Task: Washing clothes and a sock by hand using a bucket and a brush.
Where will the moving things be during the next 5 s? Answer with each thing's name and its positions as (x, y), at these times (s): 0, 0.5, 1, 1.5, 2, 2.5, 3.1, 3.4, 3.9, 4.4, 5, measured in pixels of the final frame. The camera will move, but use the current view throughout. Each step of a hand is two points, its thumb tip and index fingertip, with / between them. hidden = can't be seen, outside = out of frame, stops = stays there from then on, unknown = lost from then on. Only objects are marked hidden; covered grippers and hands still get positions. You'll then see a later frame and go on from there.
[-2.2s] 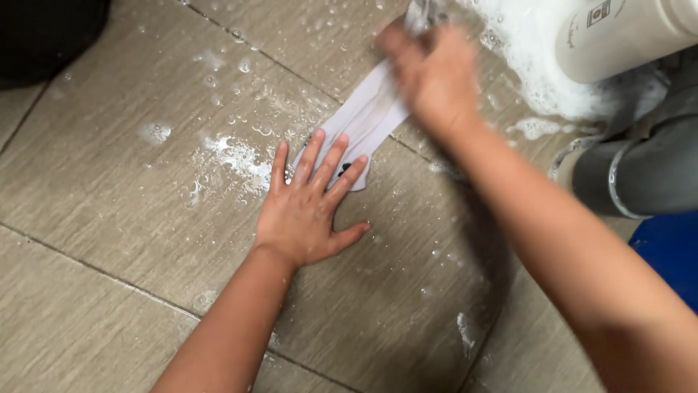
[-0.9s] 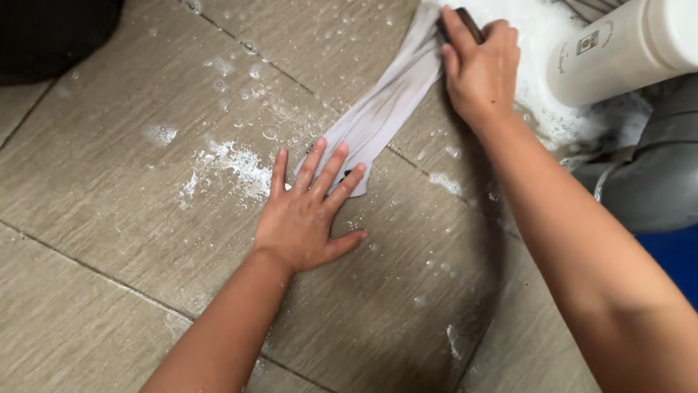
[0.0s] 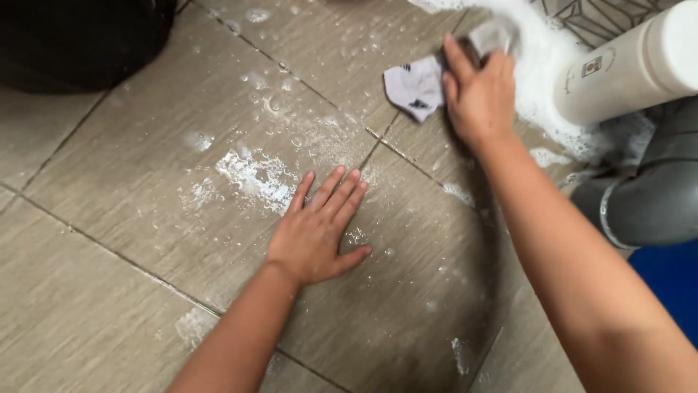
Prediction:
white sock with black logo: (434, 79) (402, 154) (404, 149) (402, 149) (423, 132) (433, 124) (432, 131) (473, 97) (532, 98) (428, 180) (422, 152)
dark brown scrub brush: (469, 52) (433, 149) (425, 144) (436, 151) (396, 172) (556, 148) (564, 164) (564, 164) (564, 164) (532, 143) (455, 89)
left hand: (369, 251)/(363, 182) (373, 238)/(375, 182) (378, 261)/(382, 198) (381, 258)/(385, 194) (378, 259)/(383, 194) (401, 193)/(393, 176) (389, 181)/(384, 174) (464, 38)/(466, 63) (566, 58)/(545, 38) (435, 180)/(436, 140) (404, 232)/(418, 173)
right hand: (444, 81)/(444, 44) (402, 164)/(409, 138) (402, 152)/(390, 125) (404, 155)/(404, 130) (387, 141)/(413, 146) (504, 163)/(518, 132) (503, 69)/(491, 77) (570, 35)/(558, 46) (572, 64)/(553, 44) (501, 159)/(521, 114) (431, 110)/(438, 81)

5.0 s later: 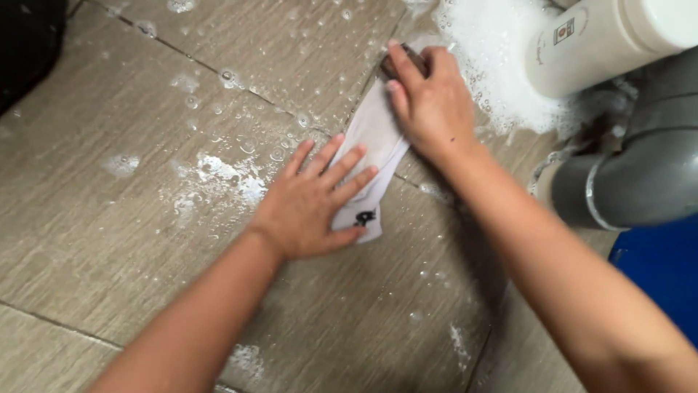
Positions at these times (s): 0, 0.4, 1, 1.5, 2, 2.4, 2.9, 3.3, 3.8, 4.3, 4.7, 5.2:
white sock with black logo: (373, 142) (381, 136) (369, 136) (373, 128) (359, 146) (378, 129) (381, 124) (381, 132) (366, 150) (377, 148) (366, 155) (368, 150)
dark brown scrub brush: (407, 64) (440, 41) (405, 50) (427, 24) (378, 85) outside (440, 32) (432, 30) (361, 105) (429, 78) (385, 140) (377, 152)
left hand: (364, 234)/(372, 166) (359, 232)/(371, 165) (359, 228)/(364, 162) (357, 225)/(359, 161) (356, 224)/(357, 157) (359, 224)/(360, 157) (361, 224)/(361, 158) (363, 224)/(364, 158) (365, 222)/(365, 155) (354, 212)/(353, 189) (360, 237)/(357, 192) (362, 241)/(354, 193)
right hand: (379, 93)/(384, 58) (393, 54)/(410, 47) (386, 70)/(396, 62) (390, 47)/(400, 26) (367, 87)/(356, 53) outside (402, 59)/(403, 35) (399, 48)/(401, 19) (361, 64)/(380, 69) (413, 96)/(423, 63) (392, 160)/(388, 123) (375, 166)/(362, 144)

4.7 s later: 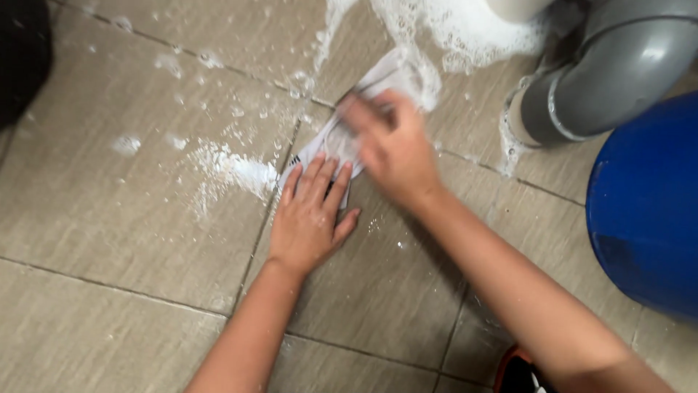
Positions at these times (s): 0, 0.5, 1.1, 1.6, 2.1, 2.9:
white sock with black logo: (349, 129) (350, 124) (345, 123) (356, 117) (359, 121) (360, 106)
dark brown scrub brush: (369, 111) (360, 128) (370, 103) (365, 129) (391, 81) (364, 142)
right hand: (375, 131)/(365, 94) (359, 139)/(342, 119) (363, 131)/(346, 106) (371, 142)/(349, 125) (377, 114)/(366, 88) (380, 148)/(354, 129)

